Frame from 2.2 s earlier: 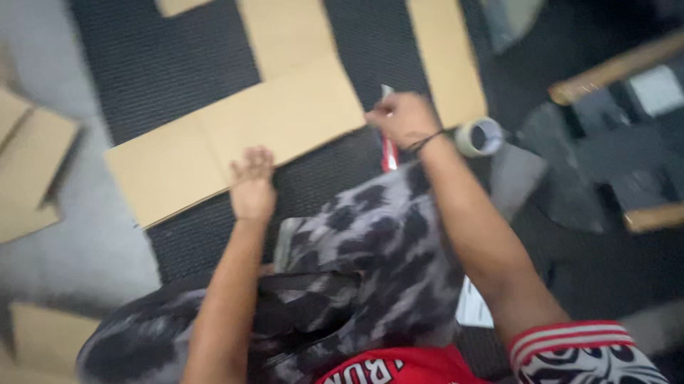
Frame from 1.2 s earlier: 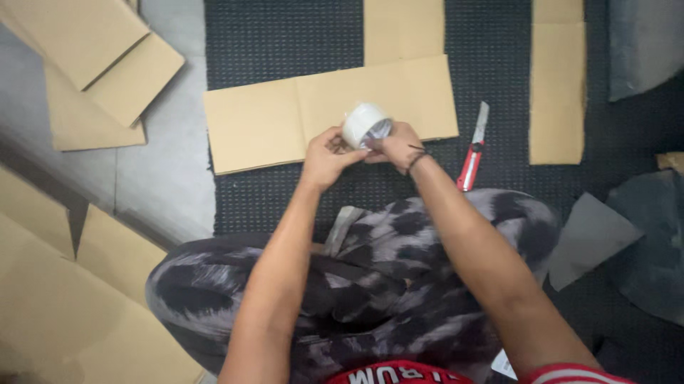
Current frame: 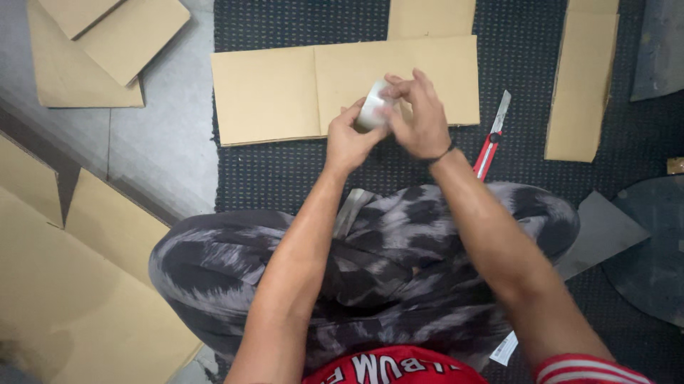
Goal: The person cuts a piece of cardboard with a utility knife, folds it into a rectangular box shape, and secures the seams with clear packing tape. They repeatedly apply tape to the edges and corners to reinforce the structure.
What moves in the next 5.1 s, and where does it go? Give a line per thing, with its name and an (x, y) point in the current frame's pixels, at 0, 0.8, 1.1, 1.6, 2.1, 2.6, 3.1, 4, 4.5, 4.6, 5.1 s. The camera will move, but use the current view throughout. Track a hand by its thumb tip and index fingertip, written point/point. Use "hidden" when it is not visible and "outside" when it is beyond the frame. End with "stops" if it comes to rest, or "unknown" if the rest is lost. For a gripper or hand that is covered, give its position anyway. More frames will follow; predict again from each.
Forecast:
long flat cardboard box: (344, 90) (344, 90) (344, 90) (344, 90) (344, 90) (344, 90) (349, 76) (357, 66) (359, 50) (360, 51) (359, 111)
roll of clear packing tape: (376, 106) (365, 108) (364, 106) (365, 107) (364, 110) (364, 107) (366, 71) (366, 3) (374, 88) (373, 90) (384, 100)
left hand: (390, 128)/(378, 106) (379, 131)/(373, 119) (379, 128)/(372, 116) (378, 130)/(369, 119) (371, 147)/(356, 112) (306, 145)/(331, 93) (308, 120)/(325, 80) (336, 87)/(326, 53) (333, 80)/(323, 41) (333, 78)/(323, 39) (348, 109)/(333, 91)
right hand: (383, 112)/(393, 100) (340, 26)/(345, 14) (344, 38)/(353, 8) (329, 24)/(350, 46) (357, 101)/(362, 110) (354, 98)/(361, 108) (359, 71)/(364, 75) outside (376, 73)/(372, 81) (372, 81)/(370, 86) (378, 70)/(374, 92)

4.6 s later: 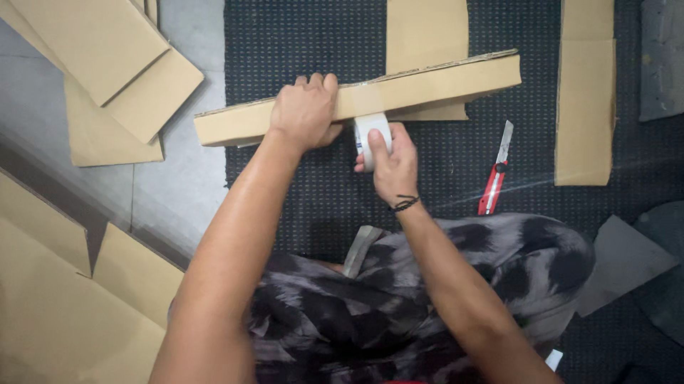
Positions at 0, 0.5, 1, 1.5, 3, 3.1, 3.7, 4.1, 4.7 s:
long flat cardboard box: (359, 101) (362, 155) (363, 155) (363, 148) (358, 154) (355, 150) (357, 144) (354, 141) (333, 144)
roll of clear packing tape: (373, 141) (382, 150) (360, 131) (381, 170) (369, 146) (363, 134) (374, 168) (381, 201) (369, 209)
left hand: (335, 126)/(324, 93) (351, 155)/(337, 137) (359, 192)/(336, 142) (353, 208)/(337, 138) (346, 152)/(337, 112) (349, 159)/(332, 106) (346, 197)/(343, 130) (344, 189)/(340, 126) (359, 181)/(339, 178)
right hand: (373, 130)/(371, 133) (377, 121)/(375, 139) (356, 96)/(363, 122) (375, 140)/(384, 160) (372, 117)/(369, 135) (366, 101)/(366, 122) (369, 138)/(378, 157) (378, 180)/(375, 195) (368, 164)/(387, 170)

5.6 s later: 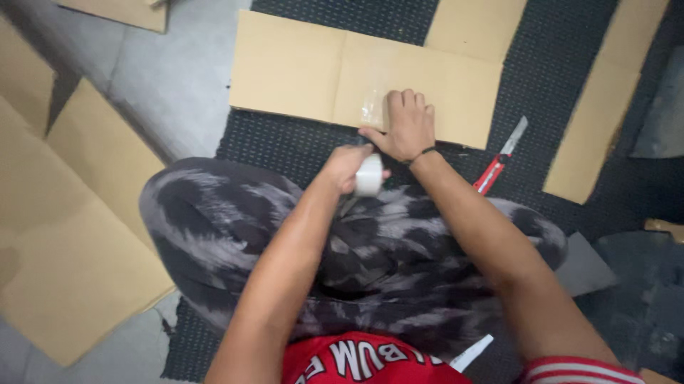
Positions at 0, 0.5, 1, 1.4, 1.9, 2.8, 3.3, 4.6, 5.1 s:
roll of clear packing tape: (369, 175) (369, 169) (354, 162) (357, 160) (371, 167) (375, 163) (371, 166) (364, 183) (358, 171)
red utility knife: (501, 159) (501, 159) (537, 108) (401, 138) (409, 171) (406, 177) stops
left hand: (375, 141)/(382, 150) (379, 129)/(383, 139) (367, 127)/(365, 131) (352, 119)/(360, 124) (376, 134)/(381, 138) (387, 147)/(381, 140) (381, 151)/(375, 141) (376, 151)/(377, 163) (369, 142)/(379, 144)
right hand: (363, 133)/(391, 100) (478, 128)/(497, 132) (506, 112)/(513, 110) (401, 149)/(416, 145) (407, 172)/(419, 168) (398, 30)/(402, 34) (390, 35)/(404, 31) (366, 139)/(393, 87) (376, 140)/(392, 105)

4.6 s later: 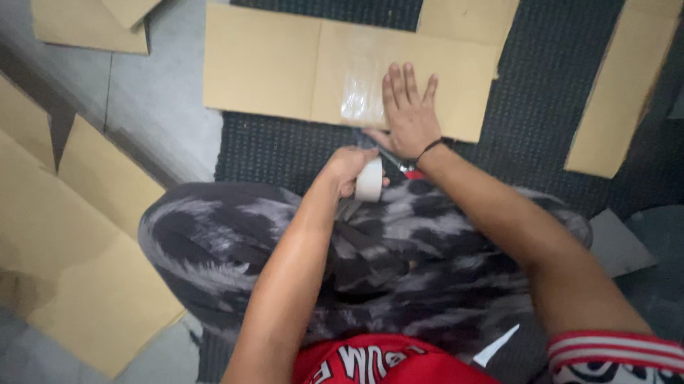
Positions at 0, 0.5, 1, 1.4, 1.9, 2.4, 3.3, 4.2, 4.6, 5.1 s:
long flat cardboard box: (348, 73) (348, 73) (348, 73) (348, 73) (348, 73) (348, 73) (348, 73) (322, 59) (339, 34) (342, 22)
roll of clear packing tape: (369, 179) (361, 168) (364, 163) (362, 161) (380, 163) (384, 172) (386, 158) (398, 132) (417, 77) (399, 99)
red utility knife: (408, 172) (408, 172) (411, 147) (416, 140) (428, 174) stops
left hand: (377, 145)/(381, 156) (369, 137)/(380, 137) (371, 118)/(378, 129) (364, 122)/(371, 131) (383, 136)/(391, 138) (399, 148)/(390, 135) (396, 139)/(391, 132) (417, 116)/(386, 77) (448, 66)/(410, 35) (418, 96)/(391, 68)
right hand: (366, 133)/(389, 75) (376, 135)/(389, 95) (421, 158)/(417, 144) (390, 140)/(401, 127) (408, 146)/(416, 143) (404, 58)/(411, 46) (397, 34)/(407, 38) (429, 150)/(428, 90) (422, 111)/(450, 76) (427, 96)/(460, 68)

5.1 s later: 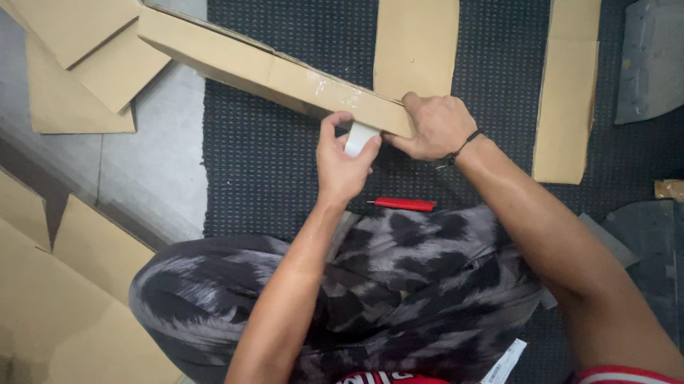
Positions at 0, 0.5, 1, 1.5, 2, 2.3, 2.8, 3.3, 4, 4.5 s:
long flat cardboard box: (299, 85) (299, 107) (301, 105) (297, 103) (295, 109) (280, 131) (278, 103) (303, 80) (312, 68) (315, 66)
roll of clear packing tape: (361, 142) (361, 118) (366, 105) (340, 194) (344, 184) (340, 190) (360, 143) (406, 63) (351, 120) (346, 141)
red utility knife: (402, 204) (402, 204) (402, 204) (402, 204) (402, 204) (402, 204) (402, 204) (402, 204) (402, 204) (385, 211)
left hand: (377, 138)/(351, 117) (376, 105)/(351, 82) (383, 79)/(354, 70) (355, 182)/(342, 166) (362, 178)/(340, 147) (355, 184)/(330, 148) (375, 133)/(347, 91) (416, 52)/(412, 57) (355, 110)/(336, 106) (364, 103)/(362, 118)
right hand: (387, 136)/(412, 108) (386, 120)/(401, 109) (365, 185)/(377, 125) (372, 180)/(384, 115) (399, 130)/(404, 104) (359, 195)/(387, 133) (373, 187)/(381, 139) (374, 151)/(408, 116) (385, 127)/(418, 107) (394, 213)/(388, 202)

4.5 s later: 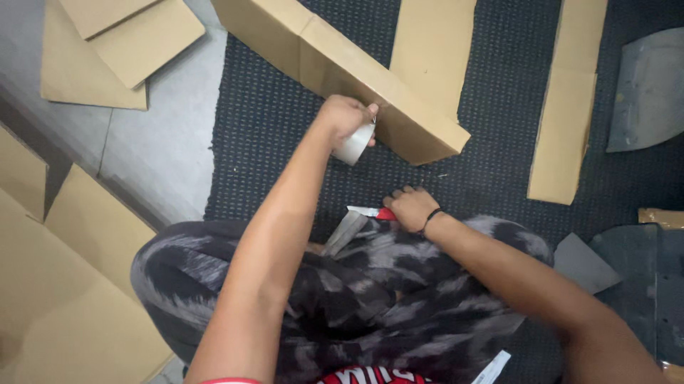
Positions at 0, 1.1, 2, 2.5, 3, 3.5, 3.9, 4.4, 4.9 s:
long flat cardboard box: (333, 66) (333, 64) (335, 65) (335, 65) (335, 65) (335, 65) (335, 65) (334, 59) (375, 49)
roll of clear packing tape: (355, 142) (342, 141) (321, 142) (366, 197) (370, 223) (380, 204) (448, 187) (445, 185) hidden
red utility knife: (387, 213) (398, 136) (371, 173) (379, 193) stops
left hand: (377, 106)/(373, 121) (368, 102)/(353, 121) (325, 101)/(327, 107) (351, 165)/(357, 155) (365, 190)/(360, 183) (379, 205)/(384, 169) (355, 168)/(352, 151) (343, 171)/(338, 155) (332, 139)/(354, 132)
right hand: (394, 217)/(389, 206) (403, 149)/(410, 137) (379, 184)/(379, 170) (371, 176)/(371, 158) (379, 188)/(383, 182) (388, 196)/(405, 167) (464, 165)/(469, 150) (362, 99)/(395, 60) (424, 85)/(436, 82)

